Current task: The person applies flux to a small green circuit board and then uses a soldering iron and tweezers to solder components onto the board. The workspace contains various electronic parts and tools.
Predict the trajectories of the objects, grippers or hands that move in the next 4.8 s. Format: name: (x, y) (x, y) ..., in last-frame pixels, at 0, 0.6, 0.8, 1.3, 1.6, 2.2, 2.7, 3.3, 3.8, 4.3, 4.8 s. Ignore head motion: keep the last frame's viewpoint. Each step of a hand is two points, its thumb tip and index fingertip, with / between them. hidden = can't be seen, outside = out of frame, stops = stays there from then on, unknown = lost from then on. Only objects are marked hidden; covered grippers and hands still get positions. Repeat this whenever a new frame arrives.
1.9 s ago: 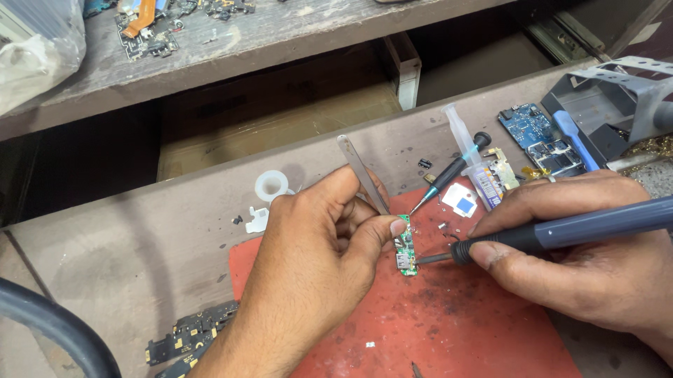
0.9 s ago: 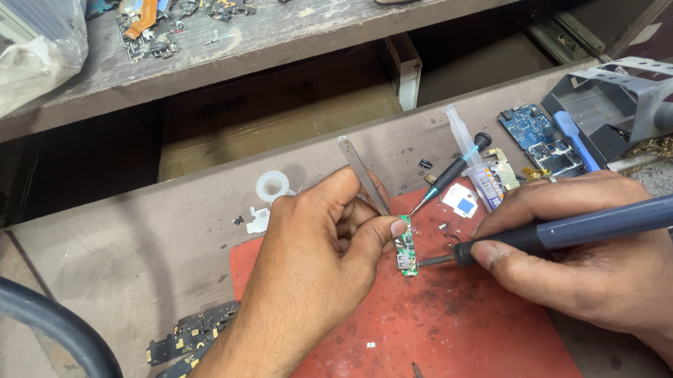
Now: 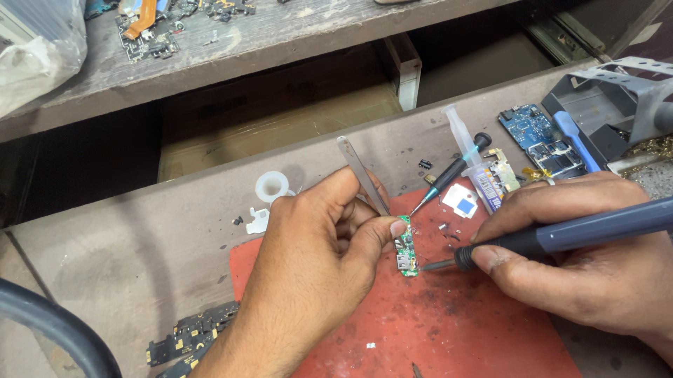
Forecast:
right hand: (488, 262)/(480, 248) (487, 256)/(478, 241) (485, 255)/(478, 240) (488, 254)/(481, 241) (489, 257)/(480, 241) (488, 233)/(484, 218) (480, 232)/(475, 214) (477, 227)/(472, 209) stops

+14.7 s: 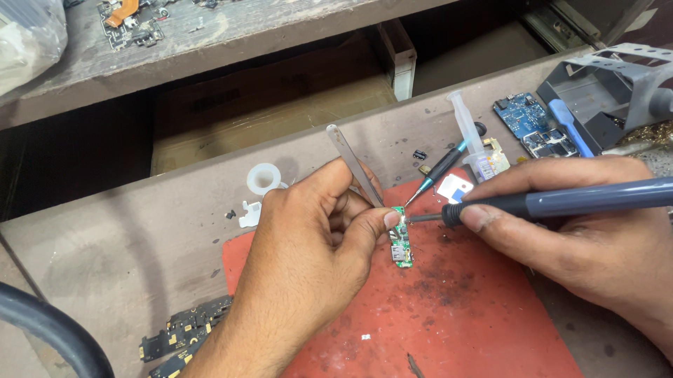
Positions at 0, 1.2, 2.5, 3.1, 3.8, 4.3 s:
right hand: (472, 214)/(466, 197) (483, 247)/(473, 233) stops

